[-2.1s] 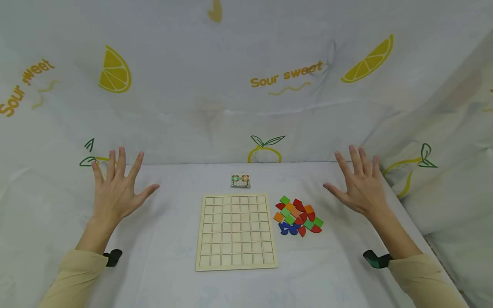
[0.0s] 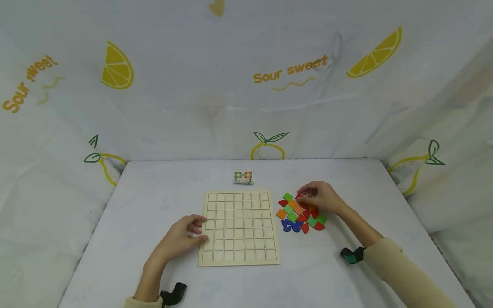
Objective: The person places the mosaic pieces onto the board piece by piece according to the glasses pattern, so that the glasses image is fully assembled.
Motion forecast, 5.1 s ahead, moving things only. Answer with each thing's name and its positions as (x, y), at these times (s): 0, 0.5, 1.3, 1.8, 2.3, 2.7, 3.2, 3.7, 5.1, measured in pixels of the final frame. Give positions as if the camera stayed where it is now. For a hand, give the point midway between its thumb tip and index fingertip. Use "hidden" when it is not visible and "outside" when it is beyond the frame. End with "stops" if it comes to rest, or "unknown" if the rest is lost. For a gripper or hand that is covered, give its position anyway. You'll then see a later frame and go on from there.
red quarter-circle mosaic piece: (300, 198) (299, 197) (280, 196) (272, 200) (268, 199) (265, 202) stops
right hand: (305, 198) (305, 197) (285, 200) (276, 204) (272, 202) (271, 202) (271, 205) (271, 205) (296, 203)

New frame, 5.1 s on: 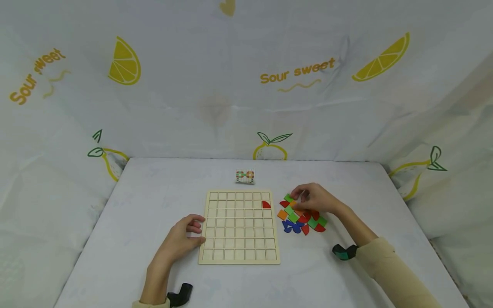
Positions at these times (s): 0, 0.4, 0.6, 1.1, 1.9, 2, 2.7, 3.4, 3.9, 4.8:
orange square mosaic piece: (295, 204) (295, 203) (296, 200) (297, 199) (290, 199) (287, 199) (263, 203) (258, 204) stops
right hand: (298, 204) (298, 203) (300, 201) (302, 201) (295, 201) (292, 202) (267, 206) (262, 207) (264, 206) (285, 195)

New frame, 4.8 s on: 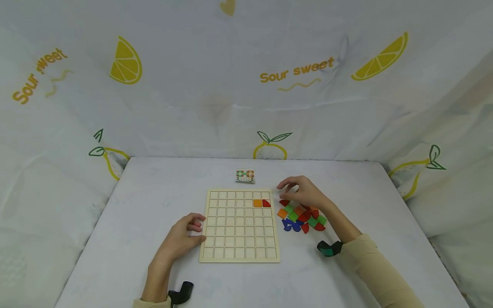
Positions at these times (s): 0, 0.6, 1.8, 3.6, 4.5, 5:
red quarter-circle mosaic piece: (284, 202) (283, 200) (281, 196) (249, 203) stops
right hand: (285, 194) (286, 203) (285, 199) (253, 206) (263, 203) (279, 207)

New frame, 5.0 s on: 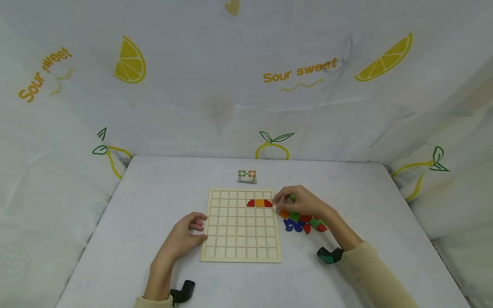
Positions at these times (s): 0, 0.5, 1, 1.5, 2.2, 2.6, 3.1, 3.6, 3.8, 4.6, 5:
orange square mosaic piece: (284, 214) (284, 214) (284, 214) (283, 214) (266, 211) (255, 212) (251, 211) stops
right hand: (281, 207) (288, 215) (289, 215) (289, 215) (272, 212) (259, 214) (255, 214) (256, 213) (261, 210) (294, 202) (309, 204)

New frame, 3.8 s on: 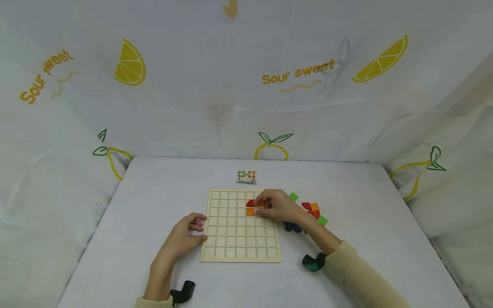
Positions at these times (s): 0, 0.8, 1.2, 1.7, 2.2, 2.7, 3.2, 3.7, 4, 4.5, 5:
red quarter-circle mosaic piece: (306, 205) (306, 205) (306, 205) (306, 204) (306, 202) (293, 201) (266, 211) (252, 220) stops
right hand: (261, 210) (293, 202) (308, 204) (312, 205) (312, 204) (300, 203) (273, 214) (258, 223) (256, 224) (255, 223) (259, 221)

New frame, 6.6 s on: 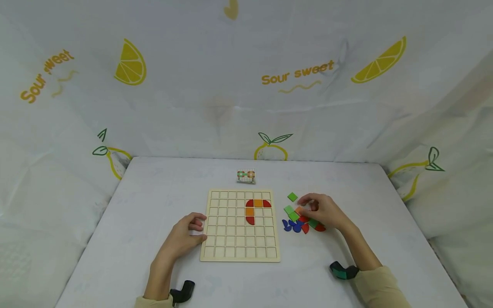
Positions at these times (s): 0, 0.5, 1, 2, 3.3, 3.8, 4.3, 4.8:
light orange square mosaic piece: (300, 210) (301, 208) (300, 206) (265, 217) (259, 221) stops
right hand: (305, 209) (306, 209) (305, 209) (269, 220) (265, 223) (276, 217) (303, 210) (314, 213)

